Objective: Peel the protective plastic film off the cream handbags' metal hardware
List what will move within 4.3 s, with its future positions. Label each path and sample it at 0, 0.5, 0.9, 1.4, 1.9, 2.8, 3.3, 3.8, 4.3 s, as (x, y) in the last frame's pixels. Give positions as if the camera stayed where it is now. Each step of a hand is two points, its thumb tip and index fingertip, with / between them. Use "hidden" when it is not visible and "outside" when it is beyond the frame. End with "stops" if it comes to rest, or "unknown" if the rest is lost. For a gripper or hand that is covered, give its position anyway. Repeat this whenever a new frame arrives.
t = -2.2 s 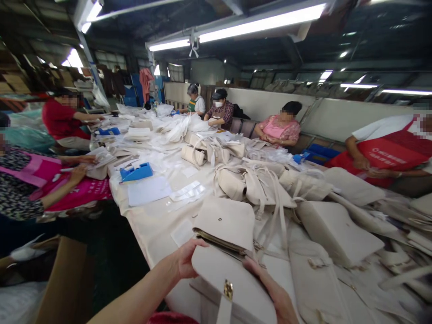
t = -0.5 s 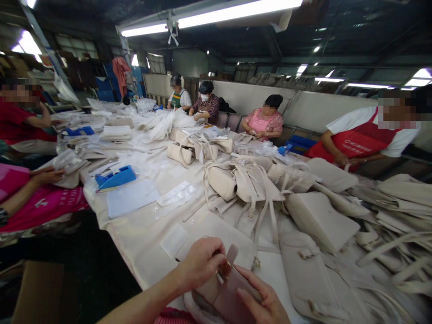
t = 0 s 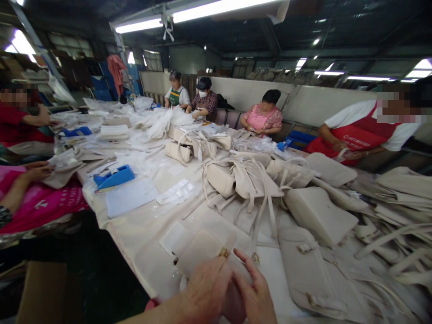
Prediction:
cream handbag with gold clasp: (216, 270) (218, 275) (219, 278) (218, 278) (217, 282) (211, 282) (210, 287) (212, 293) (209, 291)
left hand: (223, 287)/(226, 281) (207, 262)/(209, 265) (217, 258)/(219, 266) (213, 263)/(219, 267) (219, 267)/(220, 261) (216, 264)/(218, 266) (213, 269)/(216, 270) (209, 292)/(216, 295) (198, 277)/(205, 280)
right hand: (233, 269)/(233, 252) (235, 268)/(232, 253) (235, 273)/(232, 258) (232, 272)/(232, 255) (231, 272)/(230, 259) (226, 275)/(223, 265) (222, 278)/(219, 267) (224, 280)/(223, 275) (222, 276)/(221, 274)

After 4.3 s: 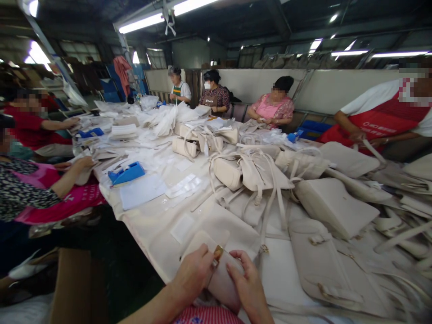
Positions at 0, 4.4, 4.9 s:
cream handbag with gold clasp: (217, 274) (247, 277) (248, 270)
left hand: (206, 262)/(213, 265) (260, 220)/(265, 223) (254, 223)/(255, 210)

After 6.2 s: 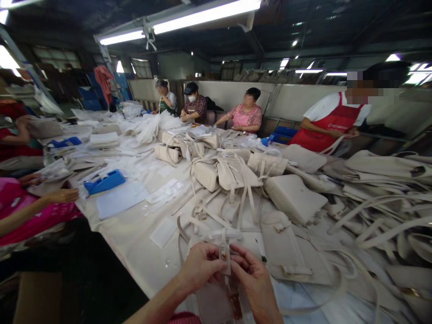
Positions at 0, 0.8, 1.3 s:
right hand: (228, 258)/(228, 246) (228, 265)/(235, 254) (233, 264)/(232, 266)

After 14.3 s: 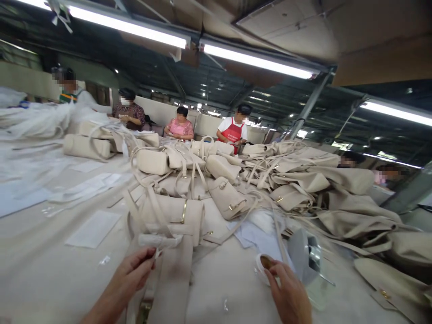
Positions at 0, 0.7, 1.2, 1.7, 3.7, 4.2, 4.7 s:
cream handbag with gold clasp: hidden (164, 275) (156, 284) (155, 281) (140, 305) (152, 291) (151, 292)
translucent white wrapping sheet: (252, 236) (247, 232) (243, 233) (237, 234) outside outside outside
right hand: (265, 269)/(267, 276) (260, 236)/(260, 242) unknown

